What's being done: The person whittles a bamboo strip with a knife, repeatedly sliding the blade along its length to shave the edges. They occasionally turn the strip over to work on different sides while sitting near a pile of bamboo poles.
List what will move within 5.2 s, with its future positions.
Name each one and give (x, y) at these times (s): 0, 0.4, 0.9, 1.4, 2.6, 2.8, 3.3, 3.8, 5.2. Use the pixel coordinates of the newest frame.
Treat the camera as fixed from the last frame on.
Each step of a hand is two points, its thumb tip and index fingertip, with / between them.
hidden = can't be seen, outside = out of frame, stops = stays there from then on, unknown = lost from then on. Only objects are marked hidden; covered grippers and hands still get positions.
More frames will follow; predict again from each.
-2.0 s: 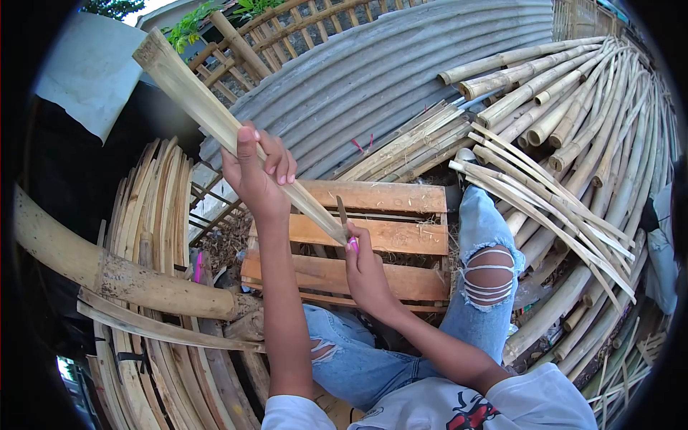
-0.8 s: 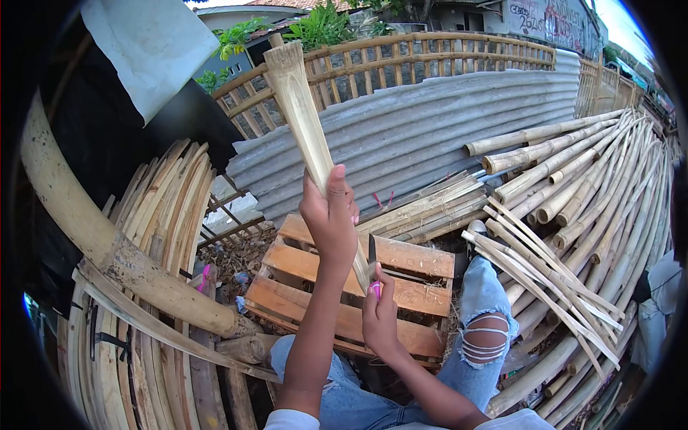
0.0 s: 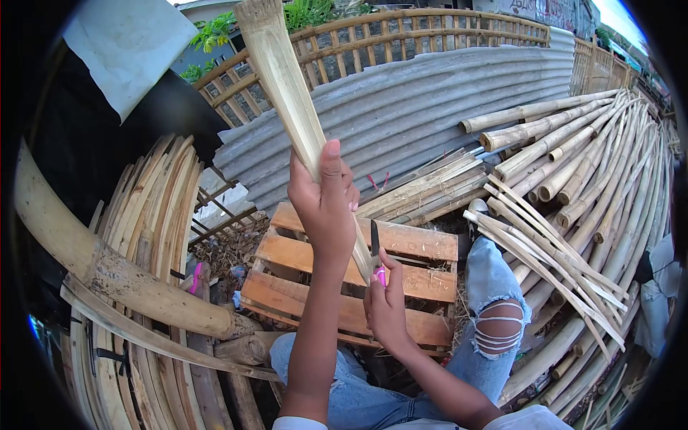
long flat bamboo strip: (308, 140) (304, 135) (299, 152) (316, 159) (306, 149) (302, 148) (315, 144) (309, 149) (283, 182)
knife with pink handle: (377, 258) (374, 253) (383, 292) (375, 266) (379, 275) (381, 285) (378, 259) (386, 296) (381, 285)
left hand: (328, 139)/(333, 157) (329, 140)/(332, 163) (316, 140)/(320, 161) (315, 158)/(330, 168) (324, 139)/(326, 162) (318, 141)/(322, 161) (332, 140)/(338, 154) (322, 142)/(334, 157) (303, 209)/(325, 220)
right hand: (375, 278)/(379, 254) (373, 274)/(377, 245) (383, 304)/(388, 285) (372, 294)/(381, 258) (377, 287)/(378, 271) (380, 296)/(380, 281) (378, 279)/(377, 258) (385, 306)/(387, 289) (386, 293)/(384, 280)

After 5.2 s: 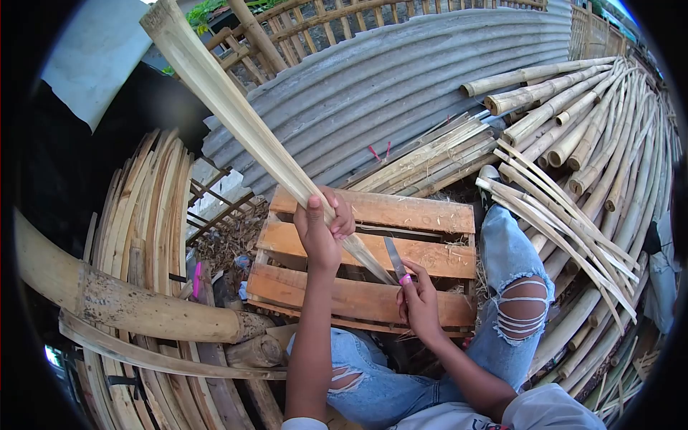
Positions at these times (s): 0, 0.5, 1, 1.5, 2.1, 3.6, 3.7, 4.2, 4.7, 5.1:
long flat bamboo strip: (277, 163) (251, 178) (278, 169) outside outside outside outside outside outside outside
knife with pink handle: (400, 269) (388, 273) (404, 273) (433, 247) (466, 217) outside outside outside (495, 31) (562, 33)
left hand: (306, 194)/(333, 205) (264, 208)/(293, 189) (304, 212)/(328, 214) outside/(345, 32) unknown
right hand: (407, 278)/(403, 263) (393, 283)/(390, 267) (408, 281)/(406, 265) (434, 263)/(435, 236) (466, 241)/(467, 205) outside outside outside (530, 64)/(505, 37) (567, 69)/(536, 20)

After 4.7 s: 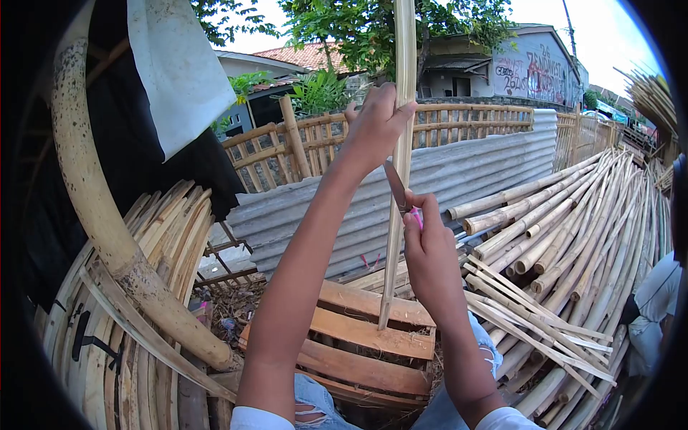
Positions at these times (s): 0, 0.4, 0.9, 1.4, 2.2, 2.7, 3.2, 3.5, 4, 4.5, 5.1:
long flat bamboo strip: (402, 156) (388, 156) (380, 161) (385, 161) (375, 165) (373, 175) (379, 144) (380, 116) (356, 154) (361, 160) (380, 165)
knife with pink handle: (404, 202) (445, 192) (405, 193) (407, 195) (398, 151) (386, 183) (396, 156) (396, 147) (377, 232) (381, 228) (395, 225)
left hand: (411, 100)/(397, 104) (396, 100)/(397, 94) (269, 100)/(330, 83) (255, 136)/(319, 101) (380, 105)/(379, 96) (376, 105)/(374, 85) (380, 107)/(375, 84) (382, 109)/(379, 87) (357, 108)/(360, 90) (362, 107)/(365, 98) (379, 106)/(390, 120)
right hand: (413, 214)/(411, 202) (441, 211)/(434, 189) (385, 207)/(385, 214) (388, 209)/(390, 217) (410, 160)/(401, 141) (395, 190)/(391, 174) (401, 164)/(399, 143) (403, 154)/(400, 133) (380, 251)/(382, 230) (386, 246)/(389, 220) (397, 239)/(398, 216)

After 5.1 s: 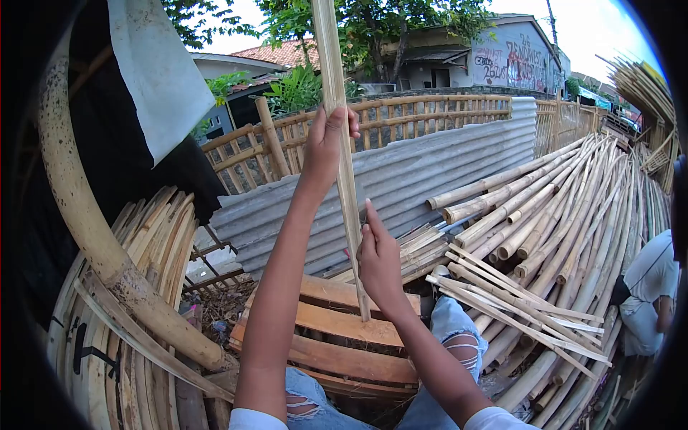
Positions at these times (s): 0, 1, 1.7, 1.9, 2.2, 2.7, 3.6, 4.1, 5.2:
long flat bamboo strip: (344, 161) (343, 166) (355, 182) (350, 187) (332, 155) (350, 185) (355, 178) (331, 194) (328, 216)
knife with pink handle: (364, 218) (362, 218) (369, 241) (372, 264) (355, 228) (367, 251) (372, 287) (366, 285) (357, 268)
left hand: (339, 105)/(353, 117) (339, 106)/(352, 121) (349, 105)/(362, 119) (343, 105)/(355, 116) (330, 156)/(348, 172) (336, 155)/(357, 180) (340, 152)/(357, 175) (336, 209)/(351, 221) (329, 227)/(345, 240)
right hand: (367, 231)/(368, 210) (361, 245)/(368, 216) (368, 263)/(375, 235) (370, 274)/(376, 249) (359, 251)/(361, 226) (365, 279)/(370, 257) (367, 305)/(378, 285) (363, 305)/(372, 283) (357, 291)/(367, 265)

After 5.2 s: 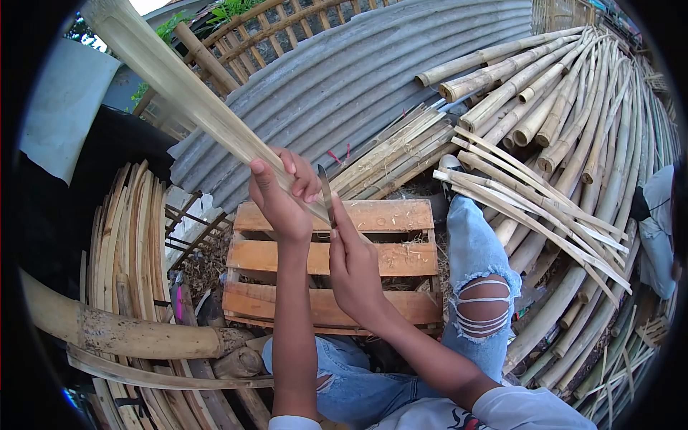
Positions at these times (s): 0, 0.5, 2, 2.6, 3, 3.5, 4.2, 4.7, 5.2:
long flat bamboo strip: (242, 142) (242, 134) (228, 129) (218, 152) (241, 154) (227, 162) (203, 157) (212, 165) (229, 169)
knife with pink handle: (328, 202) (344, 213) (343, 214) (346, 231) (335, 228) (340, 236) (339, 244) (336, 241) (340, 235)
left hand: (245, 164)/(290, 170) (247, 162)/(292, 167) (241, 161)/(284, 170) (221, 175)/(266, 183) (236, 168)/(280, 177) (223, 177)/(270, 183) (213, 199)/(264, 204) (214, 200)/(266, 204) (221, 182)/(269, 186)
right hand: (336, 239)/(344, 194) (351, 235)/(350, 203) (348, 237)/(347, 209) (350, 247)/(348, 220) (343, 253)/(343, 220) (346, 264)/(348, 232) (345, 264)/(343, 234) (342, 270)/(339, 240) (347, 261)/(345, 233)

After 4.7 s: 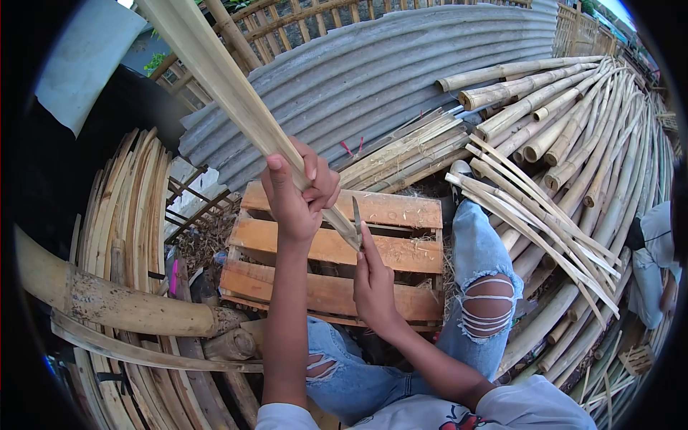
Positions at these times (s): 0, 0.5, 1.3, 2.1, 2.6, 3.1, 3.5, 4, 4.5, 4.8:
long flat bamboo strip: (258, 124) (276, 131) (267, 124) (265, 129) (263, 137) (251, 150) (251, 165) (257, 167) (281, 158) (268, 156)
knife with pink handle: (358, 226) (360, 221) (365, 231) (371, 246) (370, 246) (370, 249) (334, 231) (343, 235) (344, 223) (343, 227)
left hand: (257, 159)/(306, 174) (268, 141)/(311, 157) (259, 137)/(301, 151) (251, 139)/(294, 154) (237, 126)/(277, 140) (225, 136)/(263, 147) (215, 152)/(253, 162) (209, 157)/(259, 165) (234, 151)/(292, 167) (237, 156)/(284, 174)
right hand: (361, 255)/(361, 225) (364, 247)/(365, 220) (369, 250)/(371, 227) (373, 258)/(375, 240) (373, 260)/(376, 241) (375, 257)/(375, 246) (331, 245)/(335, 262) (336, 243)/(340, 258) (337, 238)/(334, 257) (337, 248)/(336, 265)

